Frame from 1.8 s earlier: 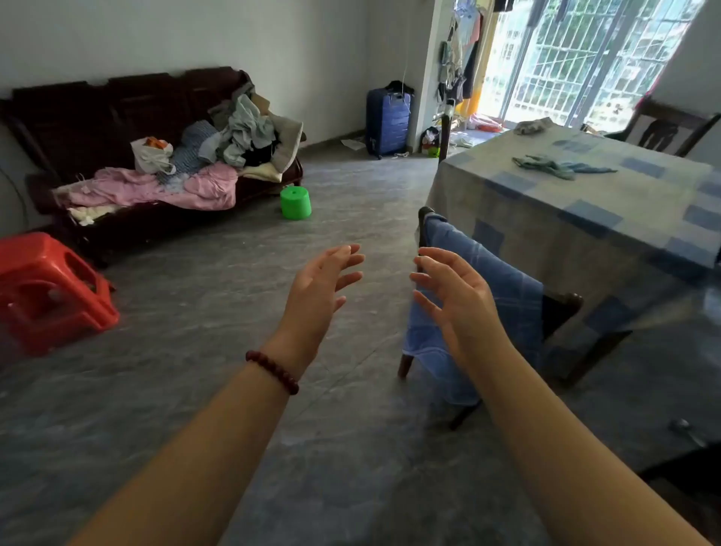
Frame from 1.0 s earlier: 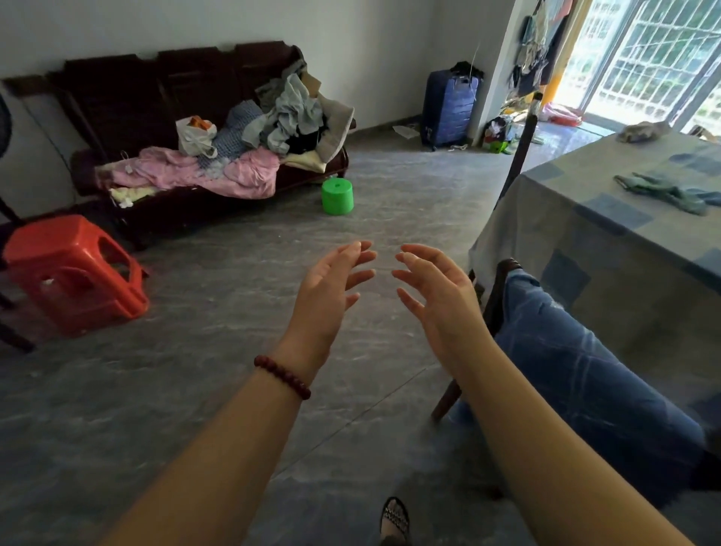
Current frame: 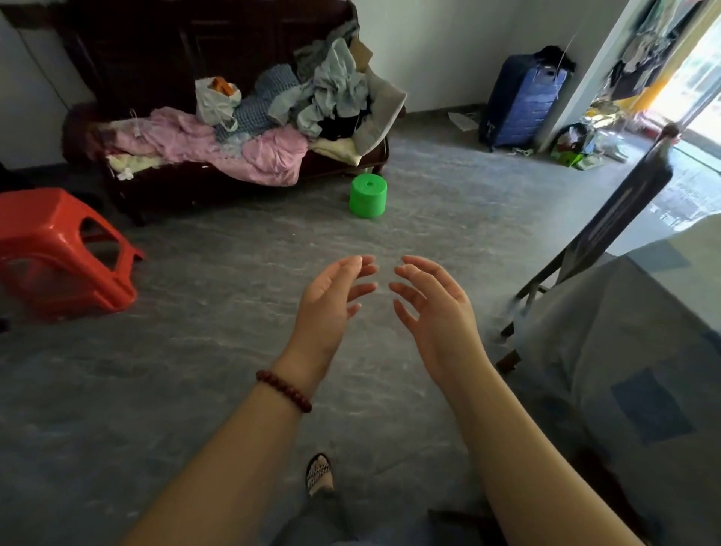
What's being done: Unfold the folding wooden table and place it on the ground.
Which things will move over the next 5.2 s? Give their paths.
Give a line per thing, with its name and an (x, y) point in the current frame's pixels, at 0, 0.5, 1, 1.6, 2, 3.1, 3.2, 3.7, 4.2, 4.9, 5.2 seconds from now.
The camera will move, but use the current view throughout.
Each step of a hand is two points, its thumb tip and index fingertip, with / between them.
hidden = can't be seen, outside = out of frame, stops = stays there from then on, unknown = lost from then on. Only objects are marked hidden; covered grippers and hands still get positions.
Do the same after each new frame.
left hand: (357, 258)/(379, 258) (375, 154)/(391, 157) (443, 104)/(455, 106) (425, 58)/(434, 59) (431, 42)/(439, 45) (567, 20)/(573, 26) (578, 18)/(583, 24) (607, 8)/(611, 14) (665, 18)/(669, 24) outside outside
right hand: (403, 271)/(400, 260) (420, 171)/(417, 161) (472, 111)/(469, 104) (448, 60)/(447, 54) (452, 49)/(450, 43) (578, 31)/(579, 28) (588, 29)/(589, 25) (614, 18)/(615, 14) (671, 28)/(672, 23) outside outside

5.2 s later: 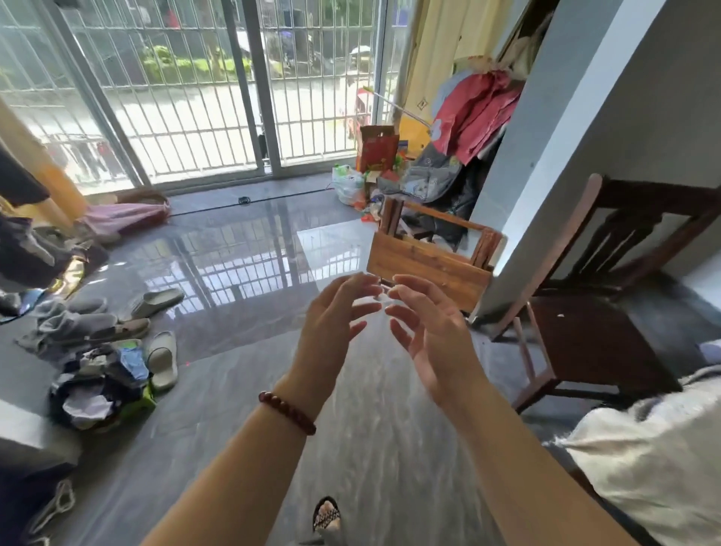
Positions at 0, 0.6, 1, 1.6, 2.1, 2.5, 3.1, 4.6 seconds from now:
left hand: (360, 273)/(383, 281) (369, 178)/(382, 182) (410, 120)/(419, 120) (427, 108)/(435, 111) (430, 105)/(436, 112) (442, 121)/(445, 127) (442, 172)/(443, 174) (432, 214)/(433, 216)
right hand: (397, 285)/(391, 280) (395, 189)/(392, 183) (420, 127)/(419, 121) (437, 113)/(437, 106) (443, 115)/(442, 112) (448, 125)/(447, 120) (448, 173)/(448, 170) (442, 216)/(443, 220)

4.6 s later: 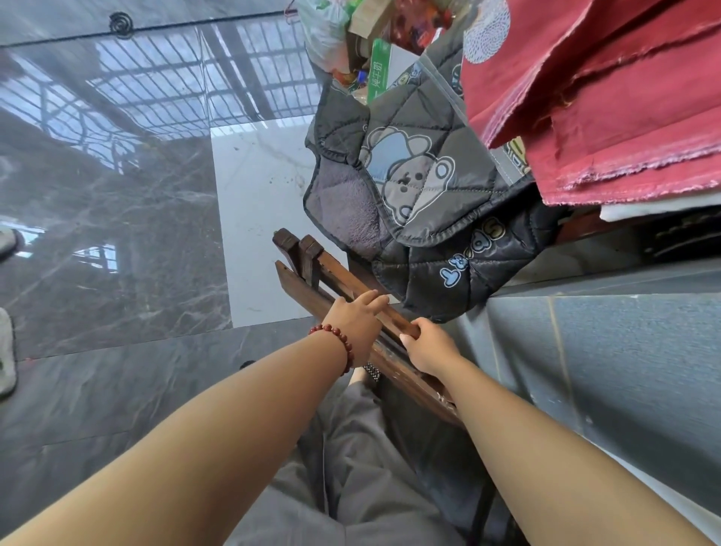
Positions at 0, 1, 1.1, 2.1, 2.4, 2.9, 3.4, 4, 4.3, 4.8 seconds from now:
folding wooden table: (381, 335) (303, 322) (289, 316) (58, 244) (2, 201) outside (4, 98) (19, 88) (15, 85) (2, 81)
left hand: (368, 343)/(379, 326) (235, 343)/(251, 325) (209, 344)/(228, 324) outside outside outside outside outside outside outside
right hand: (404, 332)/(407, 331) (298, 348)/(303, 347) (282, 339)/(287, 336) outside outside outside outside outside outside outside

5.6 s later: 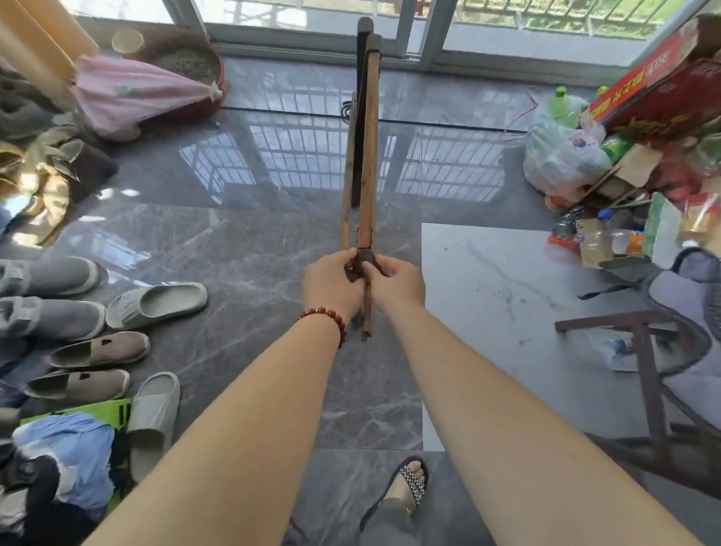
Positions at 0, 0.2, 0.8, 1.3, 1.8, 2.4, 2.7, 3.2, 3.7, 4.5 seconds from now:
folding wooden table: (362, 203) (354, 205) (350, 242) (351, 256) (354, 282) (354, 287) (357, 288) (356, 287) (359, 286) (353, 303)
left hand: (362, 272)/(360, 251) (366, 271)/(364, 249) (361, 314)/(350, 289) (343, 317)/(350, 297) (346, 321)/(337, 298) (343, 325)/(341, 310) (343, 325)/(343, 311) (341, 327)/(345, 315) (338, 329)/(345, 326) (335, 346)/(341, 350)
right hand: (367, 263)/(361, 255) (366, 262)/(365, 252) (362, 302)/(358, 284) (348, 317)/(355, 291) (357, 323)/(369, 303) (358, 322)/(359, 315) (360, 323)/(362, 314) (359, 328)/(361, 314) (381, 327)/(380, 312) (365, 346)/(370, 327)

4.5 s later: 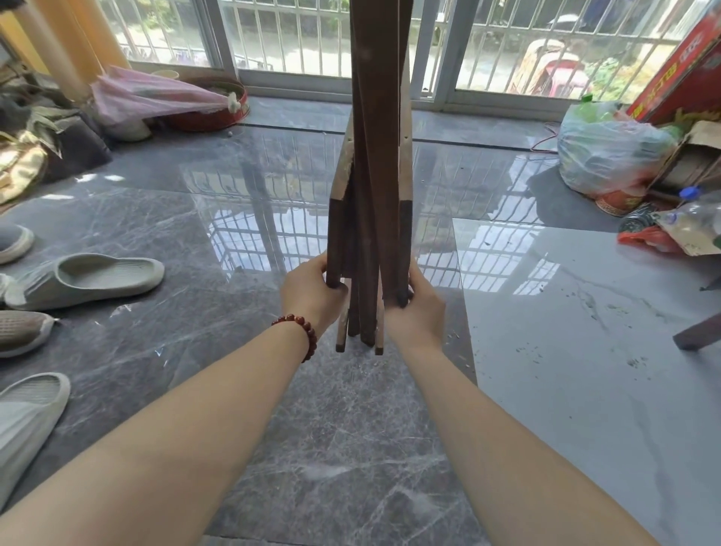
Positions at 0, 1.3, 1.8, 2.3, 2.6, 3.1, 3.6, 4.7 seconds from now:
folding wooden table: (373, 180) (376, 198) (376, 203) (377, 209) (379, 211) (384, 215) (390, 215) (378, 213)
left hand: (337, 275)/(348, 271) (333, 317)/(344, 295) (344, 351)/(340, 341) (345, 358)/(344, 350) (343, 358)/(343, 347) (331, 373)/(329, 361) (333, 374)/(334, 361) (333, 355)/(323, 343)
right hand: (389, 288)/(400, 251) (386, 323)/(375, 316) (380, 343)/(374, 339) (371, 354)/(376, 354) (368, 351)/(366, 356) (368, 354)/(373, 357) (378, 356)/(379, 357) (373, 358)/(374, 360)

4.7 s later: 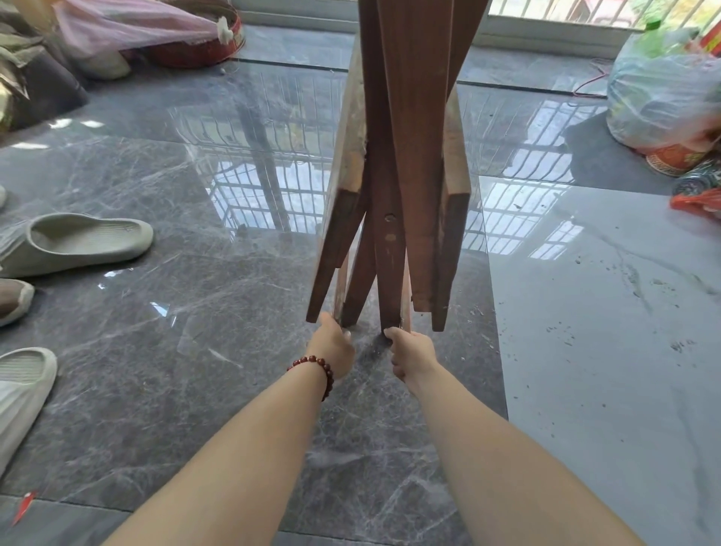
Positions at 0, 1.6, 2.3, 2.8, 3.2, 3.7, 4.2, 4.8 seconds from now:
folding wooden table: (399, 169) (397, 165) (389, 150) (394, 141) (440, 144) (434, 138) (426, 120) (435, 102)
left hand: (344, 335)/(332, 321) (324, 368)/(342, 349) (328, 329)/(330, 316) (328, 313)/(333, 306) (358, 319)/(353, 300) (369, 309)/(351, 308) (389, 308)/(358, 300) (402, 265)/(375, 254)
right hand: (388, 339)/(390, 342) (409, 353)/(406, 352) (402, 322)/(398, 320) (403, 308)/(399, 302) (425, 307)/(425, 308) (417, 312)/(421, 322) (418, 317)/(419, 323) (418, 263)/(407, 263)

